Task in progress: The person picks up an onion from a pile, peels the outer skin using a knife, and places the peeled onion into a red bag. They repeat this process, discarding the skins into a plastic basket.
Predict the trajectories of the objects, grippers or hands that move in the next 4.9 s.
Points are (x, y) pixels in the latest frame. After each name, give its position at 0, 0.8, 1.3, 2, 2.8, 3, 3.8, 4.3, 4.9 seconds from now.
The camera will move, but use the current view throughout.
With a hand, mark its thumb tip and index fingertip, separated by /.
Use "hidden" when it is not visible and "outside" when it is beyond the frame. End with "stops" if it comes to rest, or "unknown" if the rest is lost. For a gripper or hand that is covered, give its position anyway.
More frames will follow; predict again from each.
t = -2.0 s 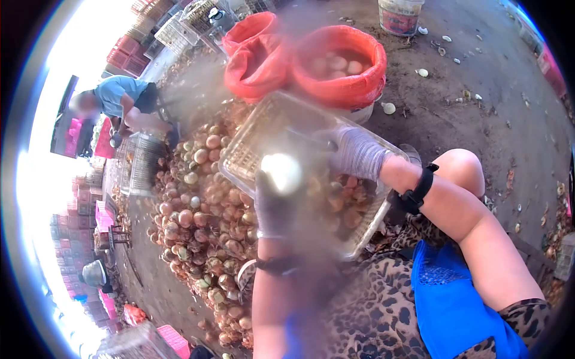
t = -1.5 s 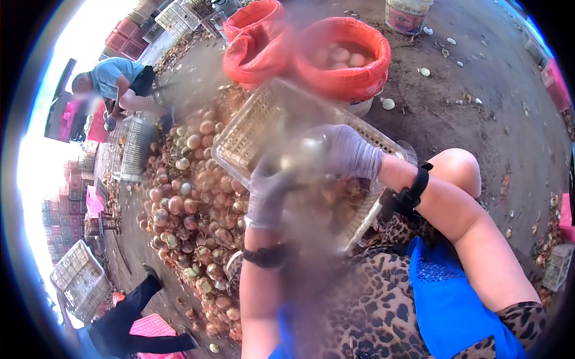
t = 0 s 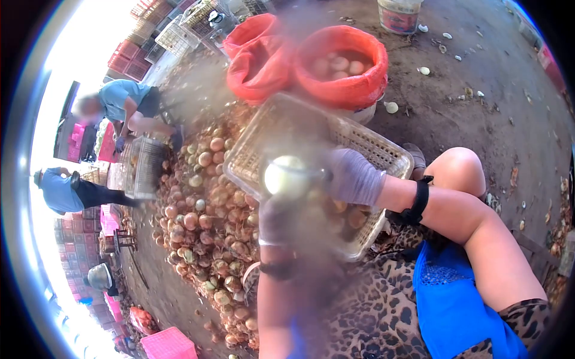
small curved knife: (307, 171) (341, 155) (335, 174) (327, 195) (259, 199) (279, 159) (287, 142) (276, 139) (309, 129)
peeled white onion: (287, 177) (296, 189) (349, 59) stops
large yellow onion: hidden hidden hidden hidden (209, 251) (250, 193) (276, 175) (267, 179) (282, 191)
left hand: (284, 195)/(289, 157) (277, 192)/(317, 171) (224, 123)/(247, 101) (260, 243)/(259, 245) (191, 239)/(211, 244) (239, 184)/(251, 188) (297, 188)/(263, 160) (286, 186)/(265, 166) (300, 206)/(277, 181)
right hand: (322, 177)/(307, 156) (360, 167)/(363, 163) (354, 175)/(359, 172) (340, 195)/(334, 188) (268, 226)/(263, 201) (284, 184)/(272, 170) (306, 157)/(297, 165) (287, 161)/(283, 157) (319, 154)/(315, 150)

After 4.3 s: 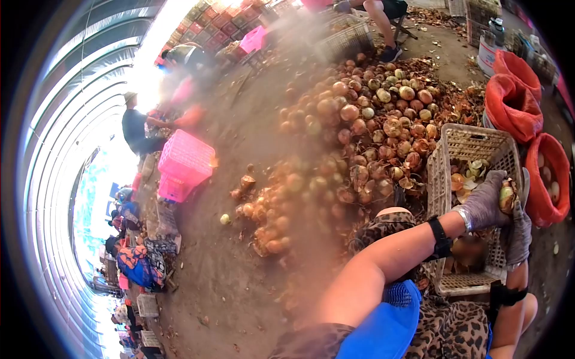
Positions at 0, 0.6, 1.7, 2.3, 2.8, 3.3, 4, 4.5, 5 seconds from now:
small curved knife: (526, 184) (531, 200) hidden (500, 208) (502, 209) hidden hidden hidden (549, 197)
large yellow onion: (507, 196) (504, 213) (503, 187) (495, 181) (494, 189) (505, 180) (489, 191) (499, 203) (517, 216)
left hand: (515, 218)/(510, 186) (505, 236)/(503, 202) (499, 183)/(508, 181) (489, 163)/(503, 171) (491, 162)/(503, 187) (512, 186)/(503, 167) (497, 184)/(498, 174) (495, 178)/(508, 195) (520, 227)/(518, 211)
right hand: (519, 203)/(512, 193) (518, 219)/(518, 212) (538, 203)/(536, 198) (503, 227)/(501, 223) (508, 233)/(508, 233) (507, 222)/(506, 224) (488, 228)/(486, 229) (522, 214)/(524, 206) (526, 219)/(525, 221)

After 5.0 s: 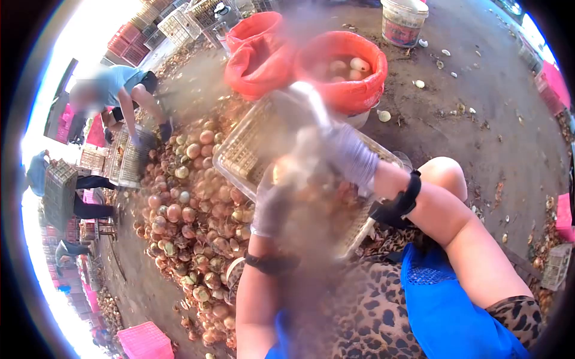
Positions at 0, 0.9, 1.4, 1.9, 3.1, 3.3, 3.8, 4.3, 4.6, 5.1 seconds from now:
small curved knife: (314, 102) (286, 173) (293, 178) hidden (277, 138) (288, 168) (293, 176) (276, 179) (279, 165) (305, 116)
large yellow onion: (289, 171) (277, 165) (281, 170) (264, 178) (270, 168) (253, 167) (253, 171) (249, 166) (250, 164) (259, 165)
left hand: (292, 181)/(296, 158) (276, 175)/(293, 153) (272, 179)/(301, 162) (265, 191)/(267, 166) (289, 183)/(262, 151) (269, 179)/(245, 157) (232, 160)/(245, 145) (242, 175)/(272, 150) (256, 169)/(262, 150) (279, 170)/(275, 151)
right hand: (311, 151)/(314, 153) (307, 172)/(295, 145) (318, 176)/(304, 150) (323, 168)/(319, 153) (282, 176)/(279, 163) (274, 184)/(267, 173) (298, 185)/(295, 173) (295, 188)/(289, 161) (296, 181)/(297, 160) (300, 136)/(295, 139)

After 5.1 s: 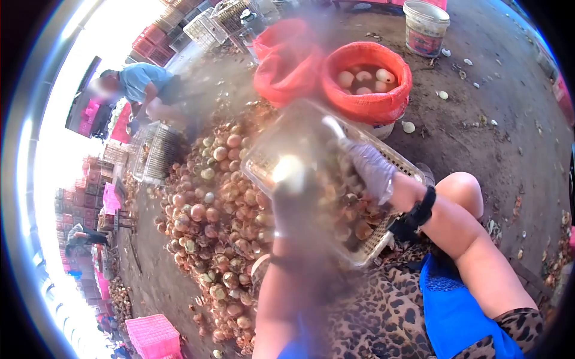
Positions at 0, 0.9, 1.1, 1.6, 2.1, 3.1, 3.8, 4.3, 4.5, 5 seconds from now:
small curved knife: (334, 128) (311, 158) (308, 156) (324, 150) (330, 131) (318, 154) (321, 172) (324, 185) hidden hidden
large yellow onion: (289, 172) (314, 178) (317, 189) (321, 199) (317, 169) (320, 184) (325, 183) (341, 199) (354, 146) hidden
left hand: (308, 178)/(304, 160) (311, 185)/(308, 165) (318, 197)/(312, 172) (320, 208)/(314, 179) (330, 173)/(309, 161) (331, 186)/(313, 172) (309, 196)/(301, 172) (328, 194)/(331, 183) (325, 185)/(327, 172) (215, 226)/(221, 212)
right hand: (329, 147)/(325, 149) (316, 171)/(307, 161) (323, 185)/(311, 171) (334, 189)/(325, 180) (338, 164)/(336, 154) (329, 175)/(323, 176) (337, 188)/(321, 165) (353, 209)/(332, 187) (366, 145)/(357, 130) (348, 153)/(344, 148)

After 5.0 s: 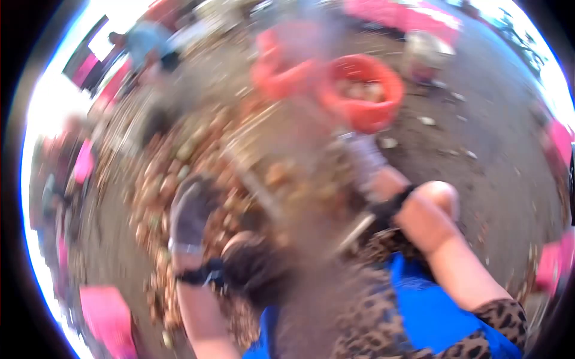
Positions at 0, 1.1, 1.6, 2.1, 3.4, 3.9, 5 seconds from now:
small curved knife: hidden hidden (267, 160) (325, 124) (294, 176) (288, 174) (337, 110)
brown-skinned onion: hidden hidden (244, 167) (304, 143) (258, 160) (266, 165) (294, 164)
left hand: (193, 187)/(201, 176) (246, 241)/(245, 240) (229, 156)/(234, 155) (293, 162)/(284, 138) (268, 160)/(263, 152) (237, 164)/(267, 159) (298, 171)/(310, 156)
right hand: (330, 145)/(327, 141) (309, 184)/(306, 177) (271, 171)/(263, 169) (313, 148)/(314, 132) (301, 185)/(306, 183) (315, 180)/(315, 174) (318, 161)/(316, 153)

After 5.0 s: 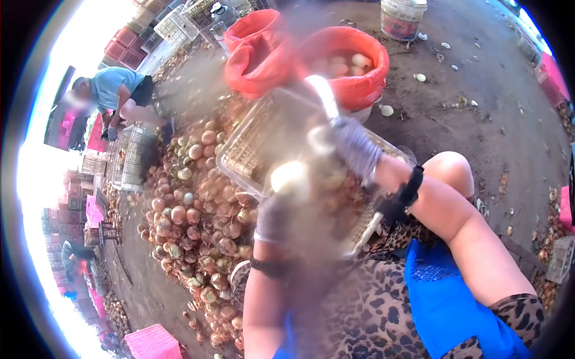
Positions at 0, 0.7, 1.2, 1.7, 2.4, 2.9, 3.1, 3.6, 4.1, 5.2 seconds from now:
small curved knife: (324, 97) (297, 166) (298, 170) (298, 174) (314, 131) (321, 113) (320, 130) (317, 139) (319, 163) hidden
brown-skinned onion: (289, 180) (291, 172) (290, 182) (262, 165) (271, 161) (301, 157) (296, 157) (290, 164) (278, 161) (273, 164)
left hand: (294, 191)/(306, 161) (302, 180)/(303, 163) (298, 196)/(298, 170) (265, 174)/(275, 155) (281, 162)/(286, 143) (299, 171)/(292, 141) (299, 171)/(307, 156) (310, 170)/(287, 146) (273, 170)/(285, 159) (266, 171)/(286, 158)
right hand: (318, 160)/(313, 151) (318, 175)/(302, 151) (346, 168)/(341, 159) (309, 187)/(303, 171) (311, 154)/(313, 157) (316, 149)/(309, 146) (314, 159)/(312, 142) (313, 164)/(307, 154) (317, 173)/(311, 161) (315, 171)/(314, 165)

